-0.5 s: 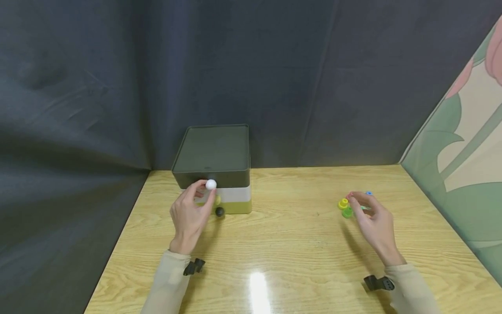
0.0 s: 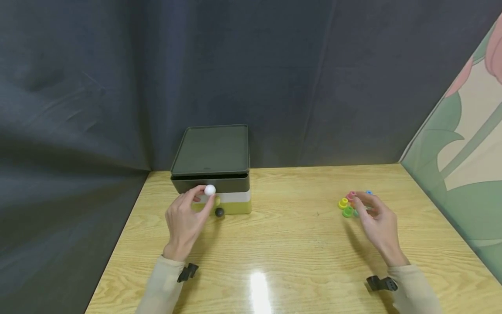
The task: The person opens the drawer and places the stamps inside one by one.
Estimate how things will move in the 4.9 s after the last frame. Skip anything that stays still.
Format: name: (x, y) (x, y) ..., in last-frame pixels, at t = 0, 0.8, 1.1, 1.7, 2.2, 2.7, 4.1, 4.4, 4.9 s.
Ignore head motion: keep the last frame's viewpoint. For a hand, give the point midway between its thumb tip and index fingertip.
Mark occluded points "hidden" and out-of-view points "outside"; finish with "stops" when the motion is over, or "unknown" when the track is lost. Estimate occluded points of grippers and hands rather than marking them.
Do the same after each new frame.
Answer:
dark green drawer with white knob: (211, 182) (208, 194) stops
left hand: (215, 193) (211, 214) (210, 217) (165, 188) (172, 190) stops
right hand: (360, 197) (363, 199) (363, 200) (368, 200) (367, 200) (361, 202) (354, 210) (356, 209) (356, 205)

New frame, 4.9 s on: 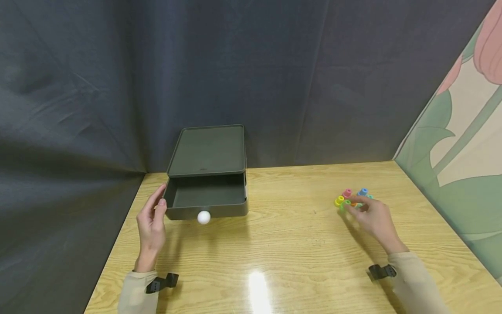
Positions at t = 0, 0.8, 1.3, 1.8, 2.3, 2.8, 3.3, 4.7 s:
green stamp: (344, 206) (340, 198) (336, 195) (331, 193) (327, 192) (319, 189) (309, 188) (265, 183)
right hand: (352, 202) (348, 196) (343, 193) (338, 191) (334, 190) (325, 188) (316, 187) (271, 182)

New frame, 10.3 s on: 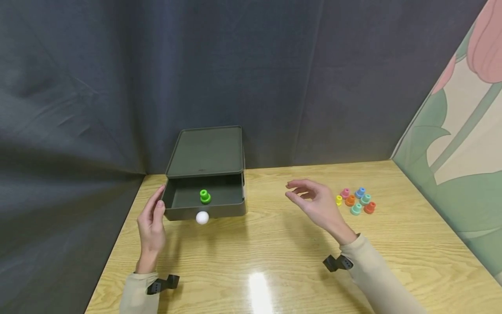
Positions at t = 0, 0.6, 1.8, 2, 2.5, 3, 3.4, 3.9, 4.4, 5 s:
turquoise stamp: (356, 208) (356, 208) (355, 209) (355, 209) (357, 208) (357, 208) (358, 207) (359, 204) (355, 203) (347, 198)
right hand: (293, 190) (318, 198) (360, 204) (362, 205) (364, 206) (364, 207) (366, 206) (367, 203) (364, 200) (356, 197)

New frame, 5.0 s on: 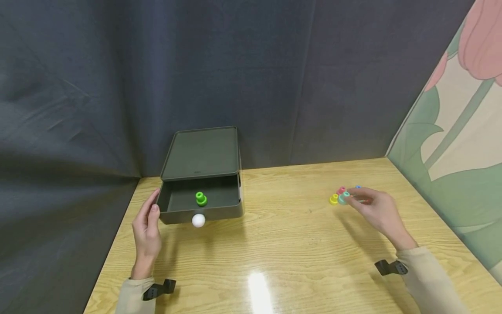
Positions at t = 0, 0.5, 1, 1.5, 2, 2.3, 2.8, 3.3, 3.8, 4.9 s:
turquoise stamp: (344, 197) (334, 195) (325, 194) (314, 191) (302, 188) (298, 187) (284, 184) (263, 183) (238, 181) (213, 194)
right hand: (352, 195) (342, 192) (333, 191) (322, 190) (310, 187) (306, 186) (292, 182) (271, 182) (246, 181) (217, 193)

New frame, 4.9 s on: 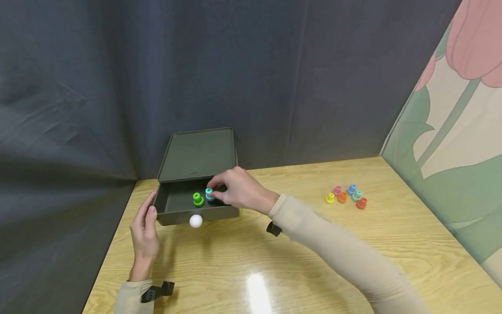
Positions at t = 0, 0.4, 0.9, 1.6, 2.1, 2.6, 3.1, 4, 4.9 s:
right hand: (214, 194) (214, 198) (214, 196) (240, 185) (277, 196) (312, 197) (337, 195) (368, 196) (368, 201)

